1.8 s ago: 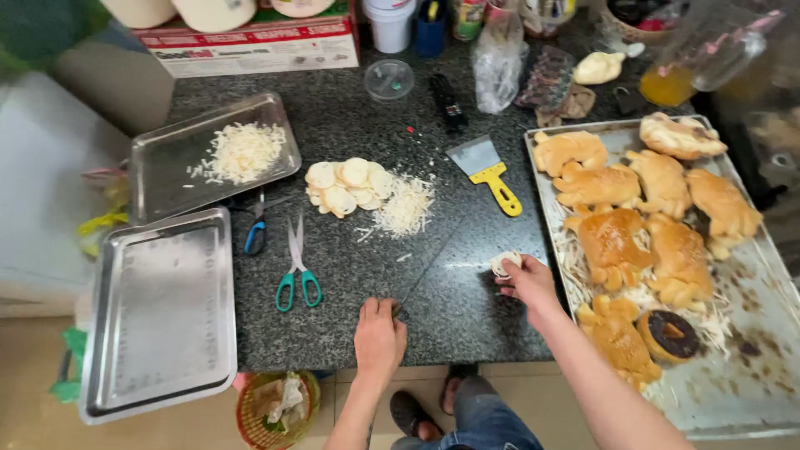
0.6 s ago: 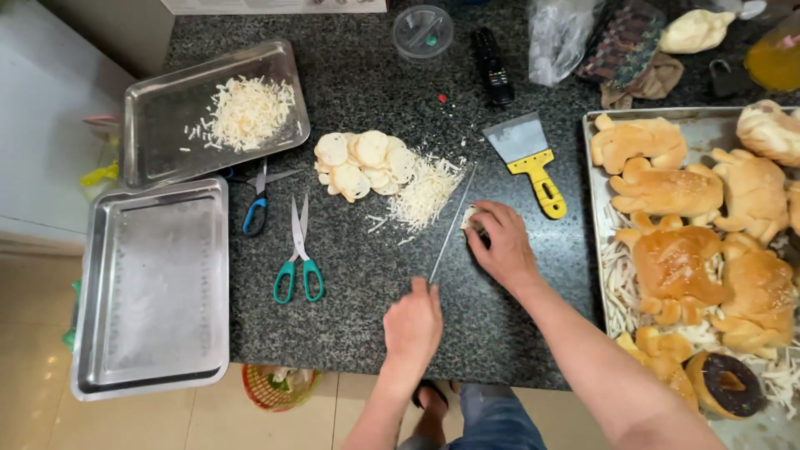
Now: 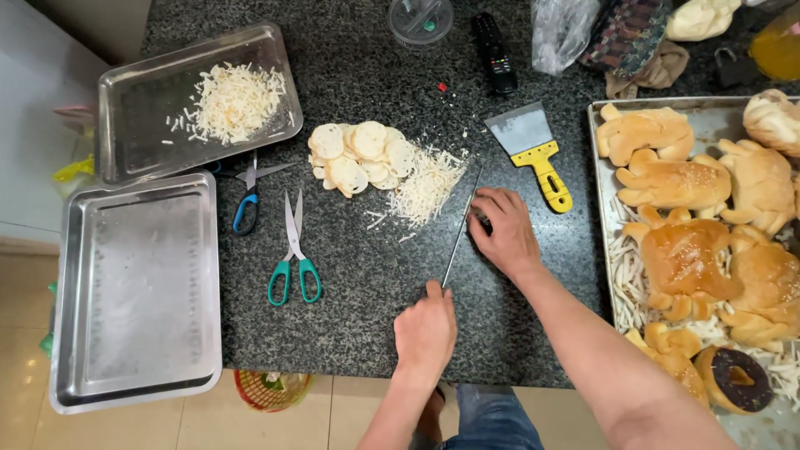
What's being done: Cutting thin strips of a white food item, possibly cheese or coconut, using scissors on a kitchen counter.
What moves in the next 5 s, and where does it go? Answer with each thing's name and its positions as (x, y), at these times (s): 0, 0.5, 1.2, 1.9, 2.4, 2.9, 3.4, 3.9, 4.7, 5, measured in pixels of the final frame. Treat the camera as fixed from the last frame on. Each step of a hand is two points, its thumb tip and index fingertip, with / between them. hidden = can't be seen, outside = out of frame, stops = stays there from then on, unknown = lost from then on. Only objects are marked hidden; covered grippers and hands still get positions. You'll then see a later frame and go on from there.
long thin knife: (459, 234) (460, 231) (451, 262) (451, 260) (458, 245) (459, 244) (464, 233) (462, 238) (454, 257) (461, 242)
left hand: (445, 294)/(434, 299) (444, 289)/(434, 294) (435, 326)/(423, 330) (435, 325)/(424, 332) (443, 303)/(432, 311) (449, 295)/(438, 297) (450, 294)/(438, 295) (448, 303)/(437, 307) (439, 315)/(428, 321) (445, 302)/(433, 308)

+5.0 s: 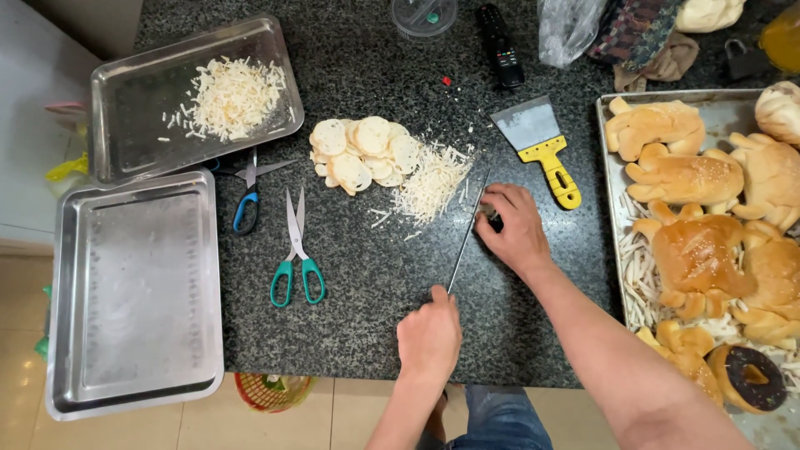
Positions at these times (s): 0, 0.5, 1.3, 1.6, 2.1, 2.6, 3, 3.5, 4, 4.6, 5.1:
long thin knife: (465, 240) (465, 242) (467, 238) (458, 261) (457, 267) (465, 247) (464, 247) (464, 248) (460, 264) (458, 264) (468, 244)
left hand: (449, 300)/(437, 307) (450, 302)/(439, 308) (450, 302)/(440, 303) (441, 325)/(431, 329) (442, 330)/(431, 335) (450, 308)/(439, 312) (450, 307)/(437, 311) (447, 310)/(436, 313) (444, 330)/(431, 331) (441, 328)/(429, 331) (453, 303)/(442, 310)

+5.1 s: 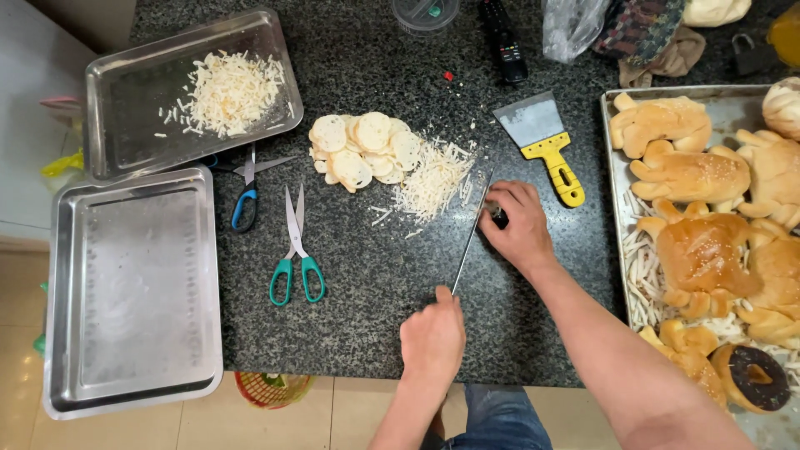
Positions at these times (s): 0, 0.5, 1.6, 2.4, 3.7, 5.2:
long thin knife: (469, 241) (470, 234) (470, 242) (456, 258) (474, 233) (469, 245)
left hand: (453, 301)/(441, 307) (456, 294)/(444, 302) (455, 302)/(444, 307) (440, 320)/(429, 326) (455, 297)/(443, 300) (453, 307)/(441, 313)

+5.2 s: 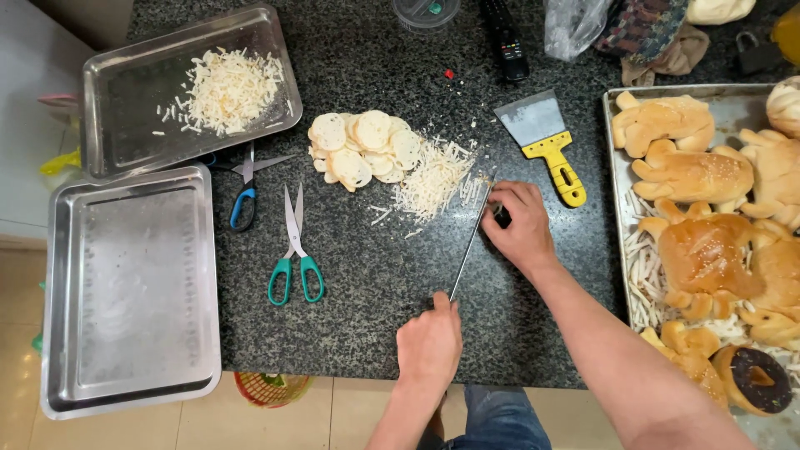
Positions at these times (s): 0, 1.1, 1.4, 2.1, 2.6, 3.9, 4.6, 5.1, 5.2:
long thin knife: (469, 245) (471, 238) (469, 250) (458, 250) (472, 243) (458, 269) (471, 248) (469, 254) (475, 239)
left hand: (452, 307)/(439, 313) (451, 299)/(442, 305) (451, 313)/(440, 316) (444, 310)/(433, 313) (456, 304)/(444, 308) (441, 329)/(430, 334) (455, 309)/(443, 314) (451, 315)/(438, 321) (457, 299)/(448, 305)

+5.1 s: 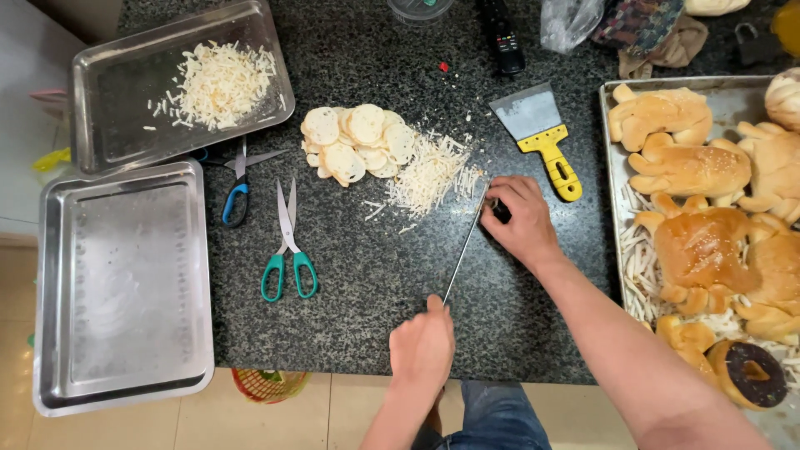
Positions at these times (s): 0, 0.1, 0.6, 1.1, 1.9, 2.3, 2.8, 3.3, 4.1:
long thin knife: (462, 251) (469, 235) (468, 238) (458, 259) (443, 233) (419, 252) (420, 245) (460, 227) (465, 218)
round white food slice: (494, 202) (494, 202) (494, 203) (493, 203) (510, 224) (501, 221) (487, 207) (488, 196) (488, 195)
left hand: (444, 312)/(432, 318) (451, 296)/(442, 302) (452, 300)/(441, 306) (439, 322)/(426, 326) (427, 291)/(414, 297) (390, 314)/(377, 314) (390, 304)/(380, 304) (436, 283)/(421, 284) (440, 274)/(429, 277)
right hand: (488, 208)/(490, 198) (488, 207)/(490, 198) (488, 209)/(489, 198) (488, 209)/(490, 199) (507, 229)/(511, 217) (495, 224)/(501, 217) (484, 214)/(486, 207) (482, 204)/(485, 196) (482, 203)/(485, 193)

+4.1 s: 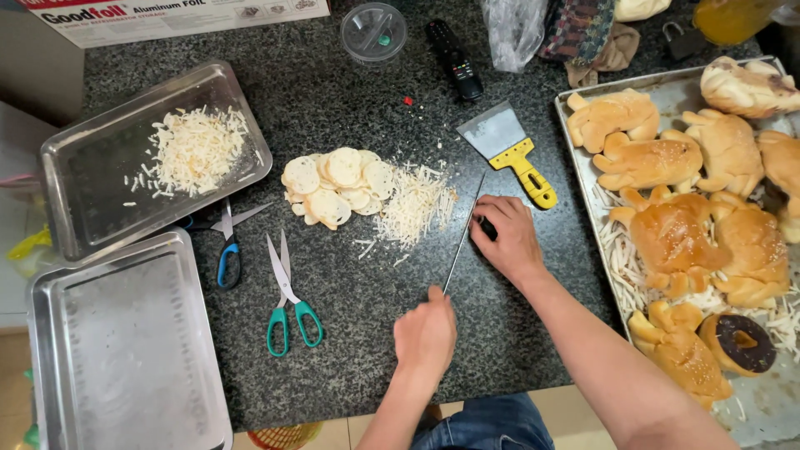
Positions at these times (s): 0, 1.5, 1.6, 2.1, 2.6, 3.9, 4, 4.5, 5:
long thin knife: (460, 243) (456, 261) (457, 260) (456, 260) (453, 271) stops
left hand: (446, 301)/(435, 305) (440, 321)/(427, 326) (441, 322)/(429, 326) (440, 321)/(429, 329) (437, 334)/(424, 335) (441, 324)/(429, 329) (440, 323)/(428, 329) (436, 333)/(424, 335) (439, 330)/(427, 335)

